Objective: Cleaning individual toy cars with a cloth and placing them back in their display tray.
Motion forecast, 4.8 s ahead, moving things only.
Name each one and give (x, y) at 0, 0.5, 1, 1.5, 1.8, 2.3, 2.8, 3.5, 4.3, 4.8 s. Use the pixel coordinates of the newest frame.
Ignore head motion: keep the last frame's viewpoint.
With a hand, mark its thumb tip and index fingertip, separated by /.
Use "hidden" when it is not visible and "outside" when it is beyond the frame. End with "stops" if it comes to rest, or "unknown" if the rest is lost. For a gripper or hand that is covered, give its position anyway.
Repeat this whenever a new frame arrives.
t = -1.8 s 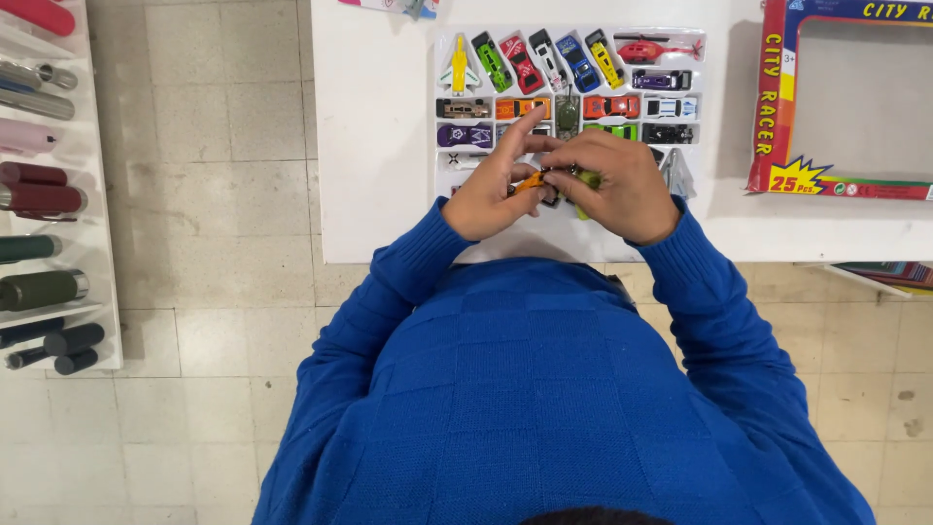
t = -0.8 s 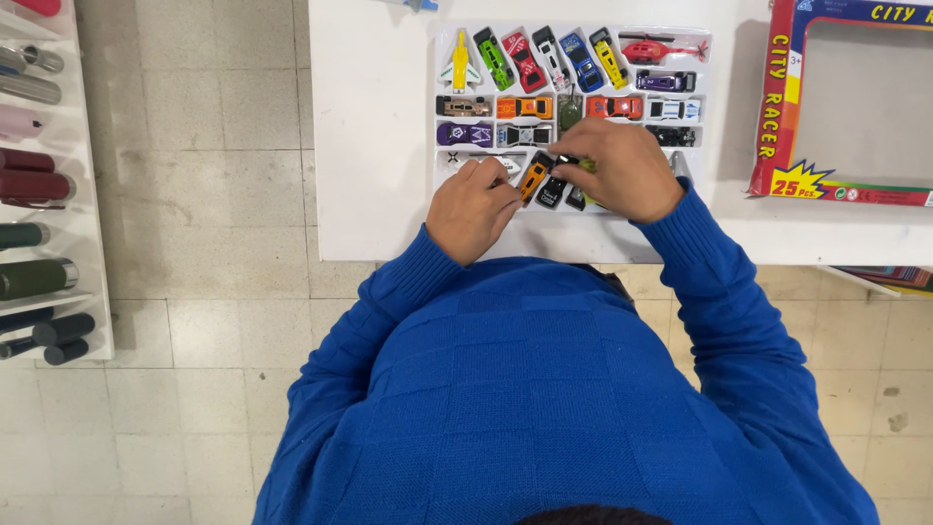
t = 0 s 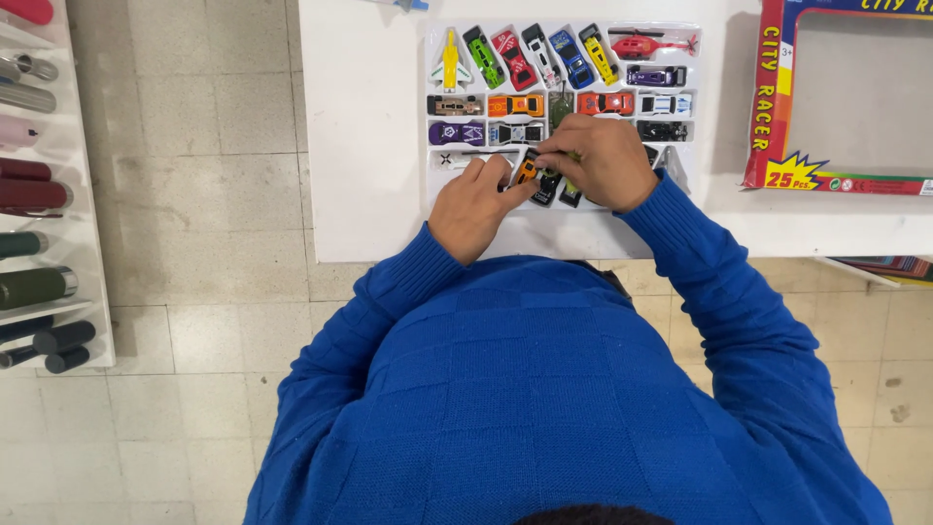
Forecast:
lime green cloth: (570, 157) (570, 152) (541, 176) (510, 201) (512, 207) (494, 205) (523, 193) (569, 175) (589, 184) (609, 213)
left hand: (517, 193)/(531, 186) (512, 184)/(526, 184) (503, 191)/(501, 173) (470, 185)/(468, 181) (477, 192)/(467, 188) (465, 192)/(463, 189) (457, 191)/(457, 188) (542, 214)/(553, 162) (529, 193)/(545, 151) (521, 152)/(532, 124)
right hand: (540, 159)/(544, 156) (544, 158)/(546, 152) (553, 169)/(536, 155) (492, 203)/(507, 187) (521, 202)/(502, 190) (493, 199)/(505, 190) (502, 208)/(507, 201) (573, 178)/(566, 159) (563, 223)/(559, 204) (590, 185)/(586, 170)

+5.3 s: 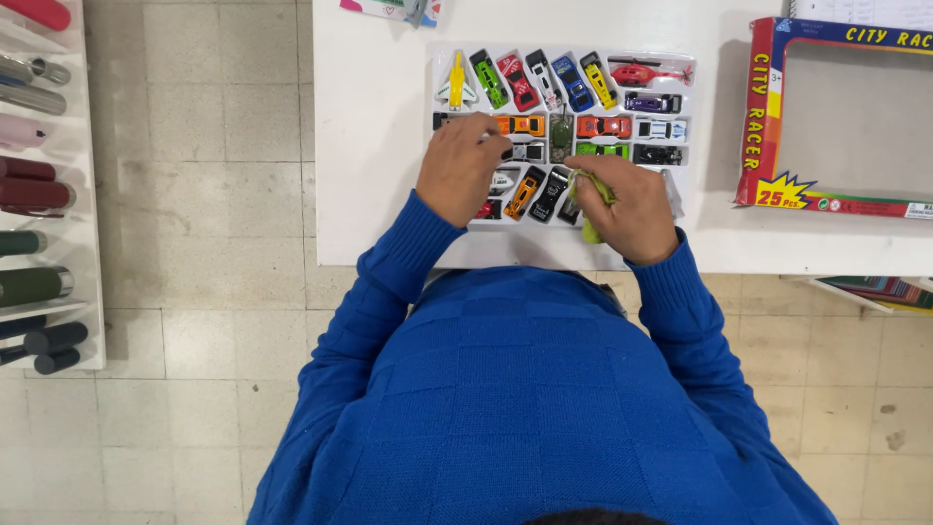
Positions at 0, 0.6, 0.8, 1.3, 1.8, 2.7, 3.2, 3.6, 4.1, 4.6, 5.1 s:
purple toy car with white markings: (468, 159) (468, 159) (468, 159) hidden hidden hidden (479, 165) (483, 164) (507, 148) (531, 132) (556, 116)
lime green cloth: (595, 204) hidden hidden hidden hidden hidden (501, 163) (499, 166) (545, 179) (531, 171) (532, 150)
left hand: (498, 153)/(508, 145) (467, 173)/(470, 158) (470, 172)/(479, 155) (462, 165)/(473, 150) (465, 162)/(475, 147) (468, 167)/(472, 149) (476, 170)/(478, 153) (473, 170)/(474, 157) (508, 154)/(511, 122) (519, 180)/(538, 147) (512, 168)/(524, 134)
right hand: (582, 178)/(566, 165) (544, 167)/(531, 157) (518, 171)/(507, 163) (496, 151)/(501, 154) (497, 148)/(502, 145) (494, 159)/(505, 148) (494, 175)/(489, 153) (494, 182)/(489, 155) (521, 163)/(520, 143) (506, 172)/(534, 156) (505, 198)/(506, 157)

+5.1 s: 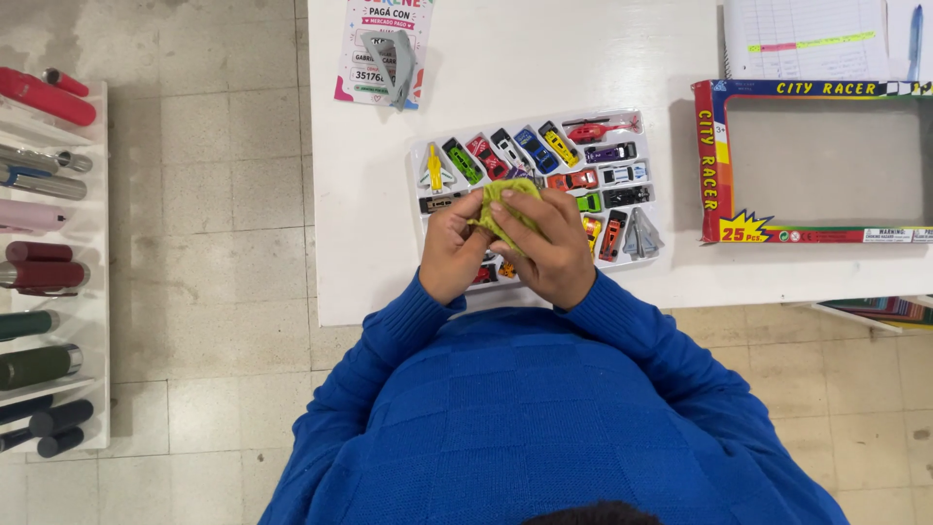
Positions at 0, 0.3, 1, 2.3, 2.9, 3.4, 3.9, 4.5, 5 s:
purple toy car with white markings: (519, 176) (523, 186) (524, 193) (498, 209) (517, 226) (513, 240) (509, 228) (507, 221) (514, 226)
lime green cloth: (509, 203) (512, 214) (502, 221) (521, 256) (538, 247) (535, 237) (561, 227) (525, 247) (537, 231)
left hand: (494, 219)/(502, 189) (502, 224)/(510, 188) (492, 220)/(503, 185) (492, 219)/(491, 184) (506, 227)/(510, 206) (507, 226)/(513, 213) (496, 222)/(507, 204) stops
right hand: (490, 245)/(487, 210) (500, 228)/(495, 211) (491, 242)/(482, 225) (498, 245)/(502, 241) (515, 225)/(516, 220) (516, 220)/(517, 220) (570, 186)/(550, 190) (517, 229)/(515, 217) (550, 195)/(538, 182)

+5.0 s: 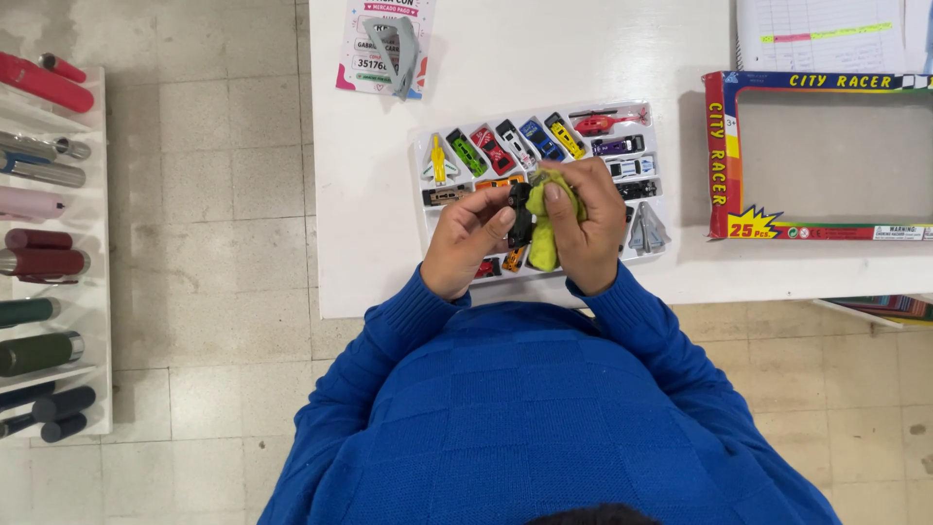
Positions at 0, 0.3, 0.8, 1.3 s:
lime green cloth: (544, 219) (532, 224) (526, 228) (548, 224)
right hand: (558, 181)/(545, 167) (518, 205)/(529, 195) (521, 198)/(520, 189) (539, 198)/(544, 187)

